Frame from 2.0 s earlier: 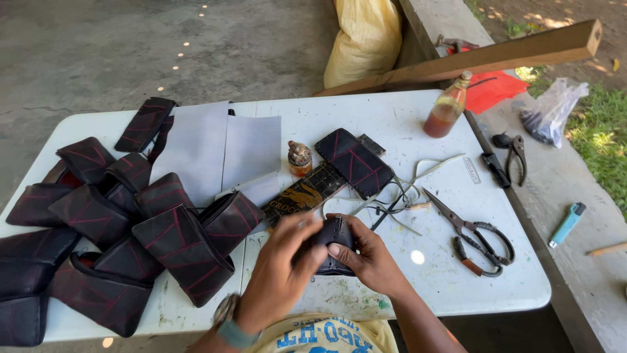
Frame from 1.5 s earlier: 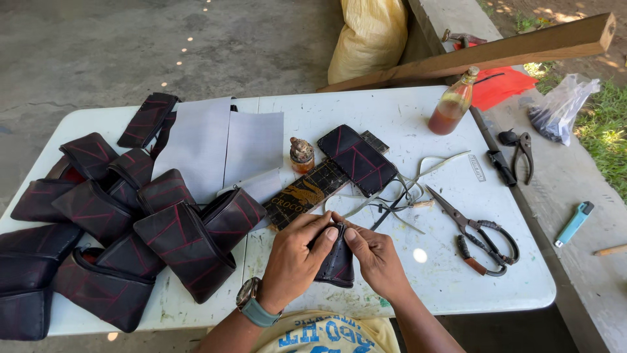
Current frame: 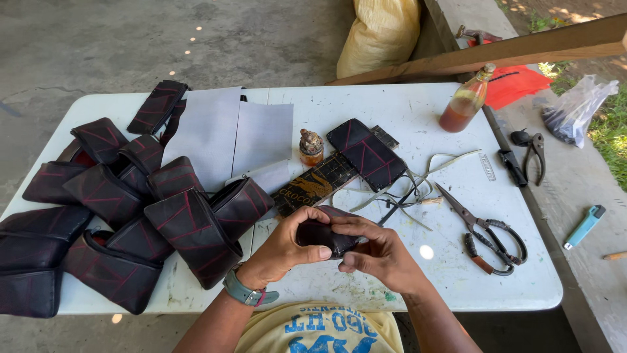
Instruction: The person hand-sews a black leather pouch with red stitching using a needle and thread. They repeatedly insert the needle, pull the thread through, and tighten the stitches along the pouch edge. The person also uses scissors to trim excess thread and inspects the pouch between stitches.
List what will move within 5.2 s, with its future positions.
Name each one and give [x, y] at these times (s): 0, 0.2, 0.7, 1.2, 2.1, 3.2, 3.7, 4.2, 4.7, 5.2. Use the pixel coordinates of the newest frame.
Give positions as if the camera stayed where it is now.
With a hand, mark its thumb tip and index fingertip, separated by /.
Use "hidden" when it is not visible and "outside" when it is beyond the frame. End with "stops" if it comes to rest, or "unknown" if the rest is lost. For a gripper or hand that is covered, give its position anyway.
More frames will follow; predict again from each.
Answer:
black leather pouch with red stitching: [326, 233] [329, 231] [337, 231] [341, 227] [342, 237] [328, 247] [322, 224] [315, 224] [332, 218] [332, 222]
left hand: [327, 254]/[329, 223] [330, 254]/[332, 221] [344, 254]/[340, 221] [350, 256]/[344, 220] [350, 269]/[344, 222] [319, 257]/[350, 231] [332, 269]/[339, 237] [341, 268]/[344, 250] [349, 243]/[355, 222] [327, 255]/[340, 228]
right hand: [343, 259]/[335, 229] [350, 251]/[340, 228] [354, 250]/[347, 230] [353, 254]/[351, 236] [359, 264]/[354, 249] [379, 241]/[364, 237] [366, 259]/[372, 250] [366, 252]/[370, 251] [365, 235]/[374, 222] [357, 260]/[375, 225]

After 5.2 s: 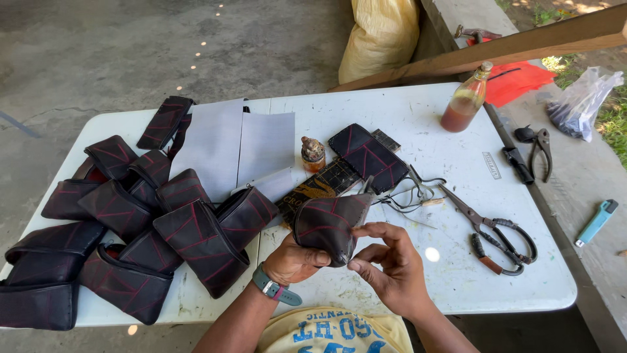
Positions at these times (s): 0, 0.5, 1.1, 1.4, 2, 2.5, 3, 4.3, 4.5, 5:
black leather pouch with red stitching: [329, 227] [319, 226] [314, 237] [314, 232] [318, 234] [317, 231] [309, 238] [355, 236] [342, 235] [333, 269]
left hand: [326, 259]/[337, 232] [325, 261]/[332, 235] [322, 250]/[328, 226] [326, 251]/[329, 230] [321, 245]/[327, 221] [305, 247]/[315, 222] [275, 266]/[290, 240] [342, 285]/[363, 243] [301, 276]/[334, 214] [317, 232]/[315, 202]
right hand: [355, 263]/[371, 228] [353, 261]/[371, 245] [352, 245]/[360, 233] [355, 251]/[371, 236] [361, 239]/[362, 206] [342, 235]/[350, 179] [409, 200]/[404, 183] [391, 218]/[381, 186] [387, 221]/[381, 187] [344, 249]/[345, 212]

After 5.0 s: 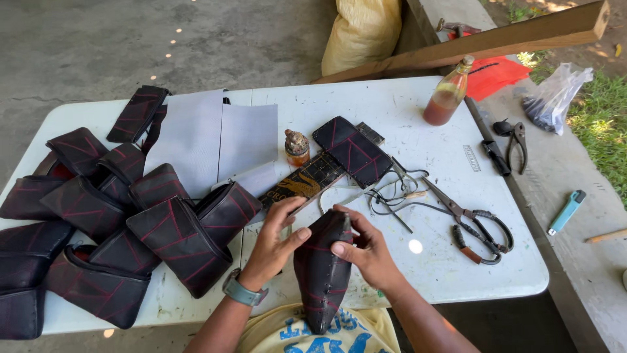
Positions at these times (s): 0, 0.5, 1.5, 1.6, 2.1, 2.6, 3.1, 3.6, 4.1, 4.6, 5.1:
black leather pouch with red stitching: [323, 267] [321, 271] [318, 281] [319, 282] [343, 263] [348, 241] [353, 229] [356, 237] [351, 225] [354, 235] [346, 224]
left hand: [308, 230]/[305, 199] [324, 220]/[331, 209] [325, 230]/[325, 218] [328, 233]/[328, 219] [338, 252]/[344, 248] [357, 243]/[350, 237] [357, 238]/[337, 232] [359, 234]/[350, 238] [349, 230]/[332, 234] [341, 261]/[343, 230] [342, 251]/[342, 223]
right hand: [335, 247]/[335, 210] [336, 231]/[330, 211] [332, 231]/[329, 219] [336, 233]/[331, 216] [370, 263]/[362, 201] [371, 235]/[357, 238] [370, 234]/[385, 247] [374, 239]/[376, 247] [360, 241]/[368, 240] [362, 254]/[362, 192] [349, 256]/[353, 197]

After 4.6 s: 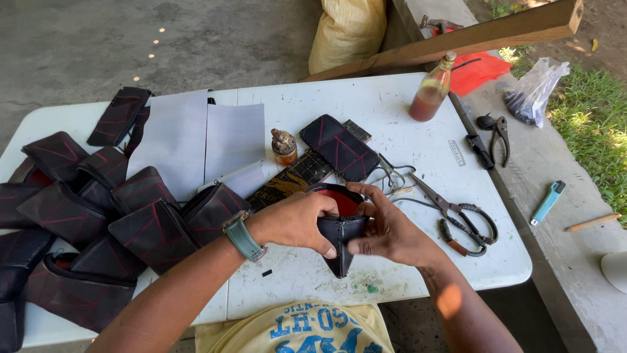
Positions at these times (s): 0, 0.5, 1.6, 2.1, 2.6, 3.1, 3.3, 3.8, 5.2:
black leather pouch with red stitching: [340, 229] [332, 219] [323, 242] [325, 241] [331, 218] [299, 215] [296, 216] [320, 234] [315, 225]
left hand: [328, 256]/[329, 226] [328, 246]/[329, 218] [318, 217]/[320, 199] [321, 216]/[319, 200] [302, 235]/[292, 200] [313, 232]/[307, 221] [315, 234]/[310, 224] [319, 232]/[308, 201] [330, 246]/[336, 229]
right hand: [348, 249]/[347, 186] [336, 251]/[338, 192] [323, 232]/[322, 211] [331, 215]/[325, 203] [361, 196]/[357, 188] [333, 234]/[345, 207] [344, 217]/[346, 215] [335, 260]/[337, 218] [362, 223]/[355, 216]

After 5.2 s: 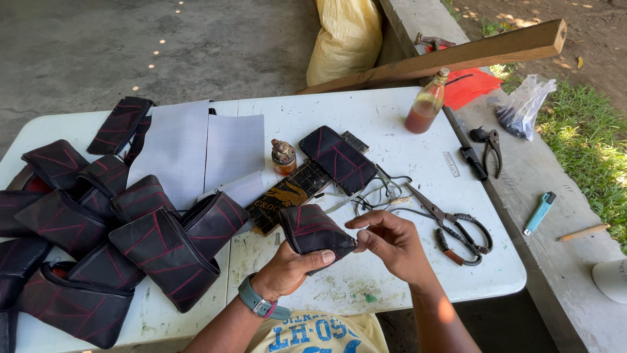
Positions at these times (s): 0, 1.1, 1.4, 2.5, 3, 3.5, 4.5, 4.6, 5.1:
black leather pouch with red stitching: [315, 234] [308, 237] [322, 248] [331, 258] [313, 256] [296, 250] [291, 257] stops
left hand: [330, 256]/[336, 238] [321, 253]/[324, 231] [324, 269]/[336, 236] [337, 272]/[348, 250] [320, 267]/[317, 240] [307, 278]/[303, 244] [296, 272]/[291, 247] [293, 273]/[290, 247] [297, 287]/[291, 255]
right hand: [361, 233]/[354, 226] [390, 240]/[396, 222] [344, 276]/[340, 251] [366, 280]/[353, 256] [349, 269]/[339, 250] [321, 274]/[317, 254] [315, 271]/[302, 248] [317, 267]/[306, 244] [308, 281]/[295, 252]

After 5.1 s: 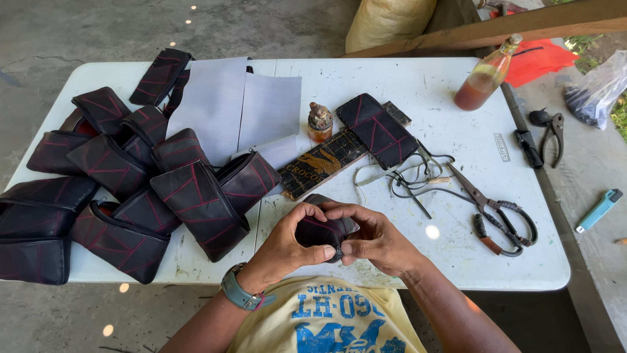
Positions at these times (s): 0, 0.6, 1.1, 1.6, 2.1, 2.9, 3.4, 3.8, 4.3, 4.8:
black leather pouch with red stitching: [323, 228] [324, 222] [325, 223] [334, 229] [336, 218] [352, 201] [344, 173] [342, 178] [299, 191] [263, 155]
left hand: [329, 254]/[325, 222] [332, 253]/[329, 222] [321, 226]/[314, 199] [335, 246]/[349, 219] [339, 218]/[352, 198] [369, 243]/[365, 216] [365, 202]/[363, 187] [360, 213]/[356, 208] [281, 180]/[284, 163] [192, 153]/[212, 132]
right hand: [341, 250]/[329, 220] [342, 250]/[332, 224] [343, 253]/[334, 213] [356, 260]/[352, 215] [370, 219]/[369, 199] [365, 236]/[359, 217] [356, 193]/[358, 181] [350, 200]/[345, 191] [392, 179]/[389, 158] [407, 169]/[401, 182]

